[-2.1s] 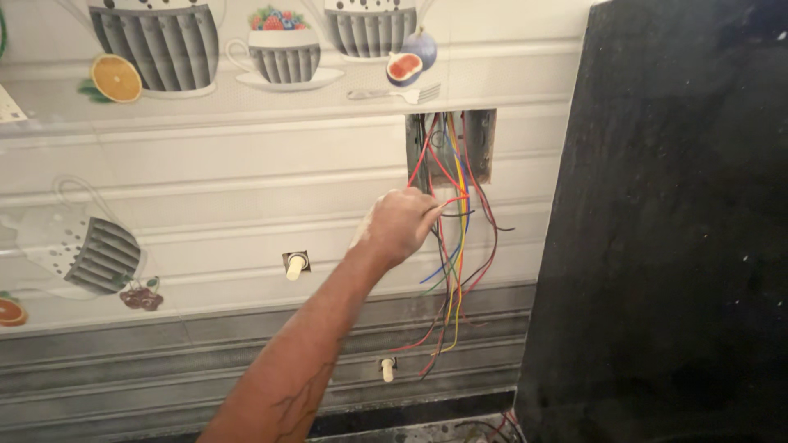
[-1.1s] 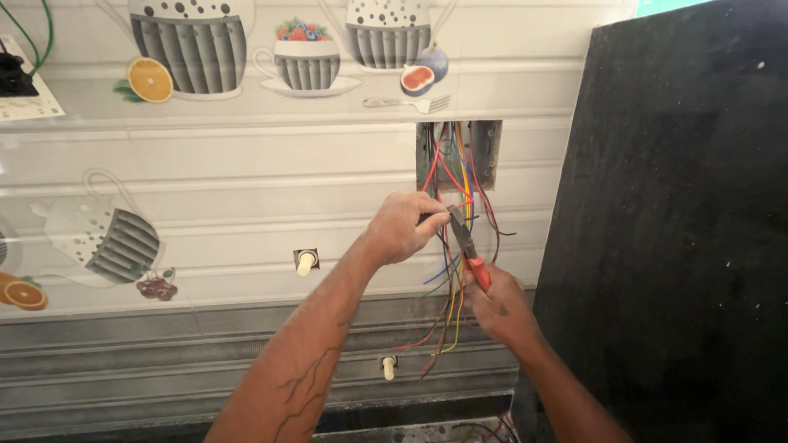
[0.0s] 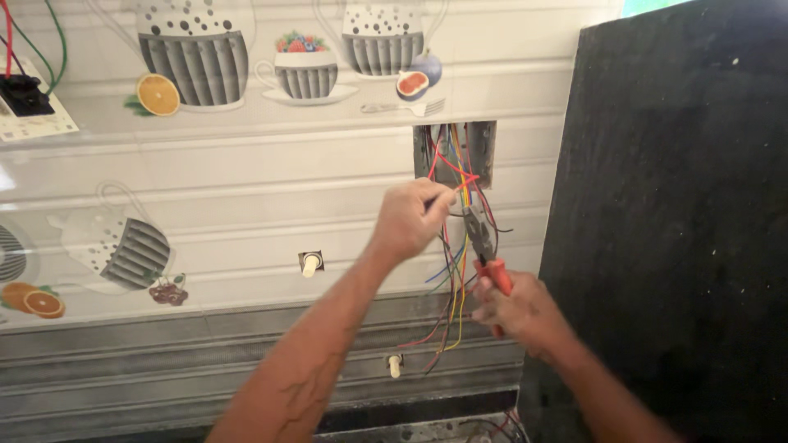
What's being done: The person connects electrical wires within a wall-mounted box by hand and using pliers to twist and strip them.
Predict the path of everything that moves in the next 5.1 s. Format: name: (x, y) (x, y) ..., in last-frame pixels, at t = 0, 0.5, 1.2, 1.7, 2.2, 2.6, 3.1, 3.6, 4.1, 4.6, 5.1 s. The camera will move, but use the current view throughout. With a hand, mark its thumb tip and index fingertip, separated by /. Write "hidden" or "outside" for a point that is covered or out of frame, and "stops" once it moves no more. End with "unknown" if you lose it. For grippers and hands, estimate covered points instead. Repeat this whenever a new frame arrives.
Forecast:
orange-handled pliers: (490, 265) (485, 246) (490, 258) (496, 258) (497, 245) (495, 249) (537, 227) (489, 142) (527, 199) (495, 271) (488, 264)
pair of red wires: (457, 188) (456, 192) (451, 219) (466, 192) (457, 194) (462, 209) (470, 178) (455, 174) (476, 208) (465, 207) (467, 205)
left hand: (450, 199)/(450, 203) (448, 200)/(457, 205) (436, 246)/(429, 249) (456, 202)/(458, 204) (453, 206)/(452, 210) (445, 237)/(440, 238) (406, 220)/(396, 189) (475, 226)/(472, 202) (459, 208)/(462, 203) (456, 207)/(456, 215) (456, 204)/(458, 213)
right hand: (480, 278)/(479, 298) (475, 258)/(474, 257) (480, 271)/(508, 295) (484, 267)/(478, 278) (490, 254)/(494, 262) (487, 258)/(511, 273) (518, 225)/(520, 271) (452, 166)/(461, 167) (496, 197)/(502, 194) (481, 275)/(476, 287) (475, 269)/(475, 275)

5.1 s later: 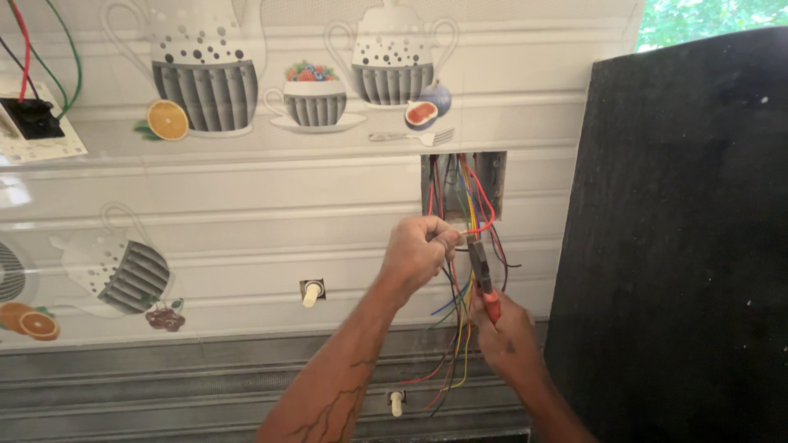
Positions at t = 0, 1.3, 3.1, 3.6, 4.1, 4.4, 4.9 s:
orange-handled pliers: (488, 293) (499, 296) hidden hidden hidden (489, 395) (477, 307)
pair of red wires: (465, 234) (474, 231) (464, 251) stops
black wire: hidden hidden hidden hidden hidden (467, 203) (452, 225)
left hand: (454, 232)/(457, 241) (462, 237)/(465, 246) (426, 309)/(426, 284) (436, 228)/(436, 226) (433, 193)/(437, 177) (439, 215)/(465, 202) (427, 252)/(440, 256)
right hand: (475, 298)/(474, 304) (485, 309)/(482, 313) (491, 416)/(488, 429) unknown

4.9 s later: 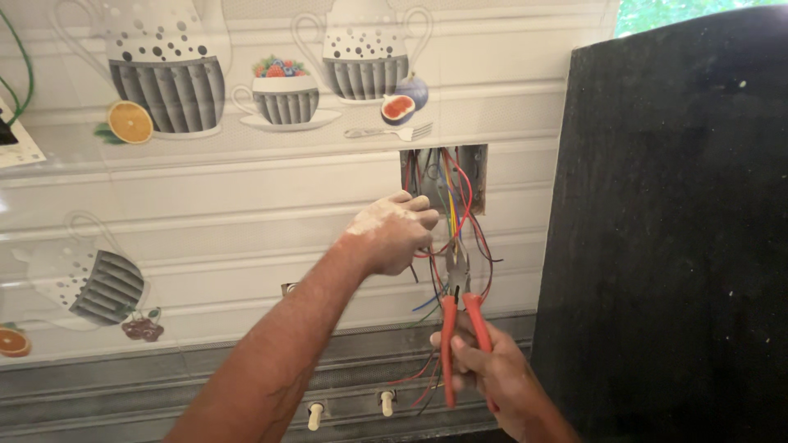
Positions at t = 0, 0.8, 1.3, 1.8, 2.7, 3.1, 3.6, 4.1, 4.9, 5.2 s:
orange-handled pliers: (461, 305) (460, 259) (462, 258) (468, 237) (506, 234) (534, 272) (496, 284) (451, 320) (436, 331) (452, 332)
black wire: (432, 221) (437, 219) (437, 219) (422, 210) (427, 206) (435, 207) (418, 181) (391, 165) (410, 144) hidden
left hand: (407, 250)/(421, 254) (432, 223)/(431, 221) (430, 233)/(429, 226) (446, 223)/(424, 227) (443, 211)/(418, 221) (430, 207)/(423, 212) (432, 185)/(422, 195) (411, 163)/(412, 177) (432, 157)/(429, 151) (444, 196)/(460, 181)
right hand: (453, 337)/(442, 326) (452, 291)/(449, 300) (461, 279)/(469, 275) (480, 269)/(474, 269) (491, 246)/(475, 249) (513, 289)/(499, 309) (481, 304)/(471, 322) (447, 342)/(445, 351) (442, 355)/(445, 346) (455, 358)/(443, 352)

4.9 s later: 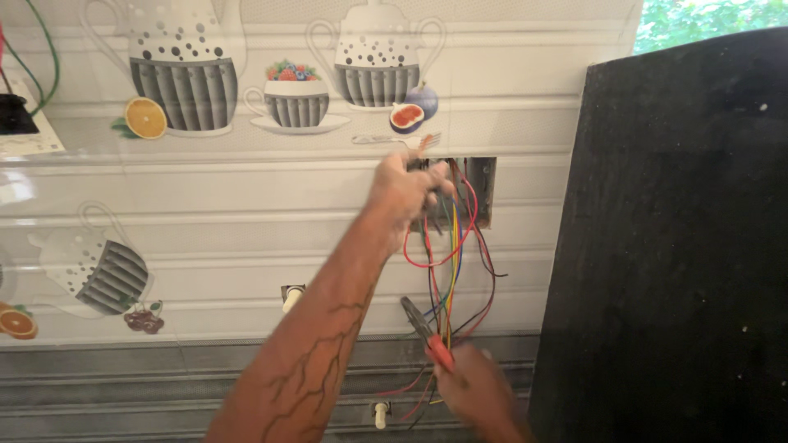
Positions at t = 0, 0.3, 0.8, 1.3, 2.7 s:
orange-handled pliers: (435, 345) (451, 347) (505, 301) (506, 275) (510, 260)
long black wire: (491, 273) (491, 273) (485, 205) (501, 214) (483, 220)
left hand: (440, 168)/(438, 161) (449, 208)/(467, 194) (482, 221)/(480, 218) (494, 218)/(492, 224) (486, 233)/(478, 238)
right hand: (439, 370)/(443, 361) (451, 375)/(440, 367) (491, 317)/(481, 331) (493, 294)/(483, 310) (502, 282)/(510, 298)

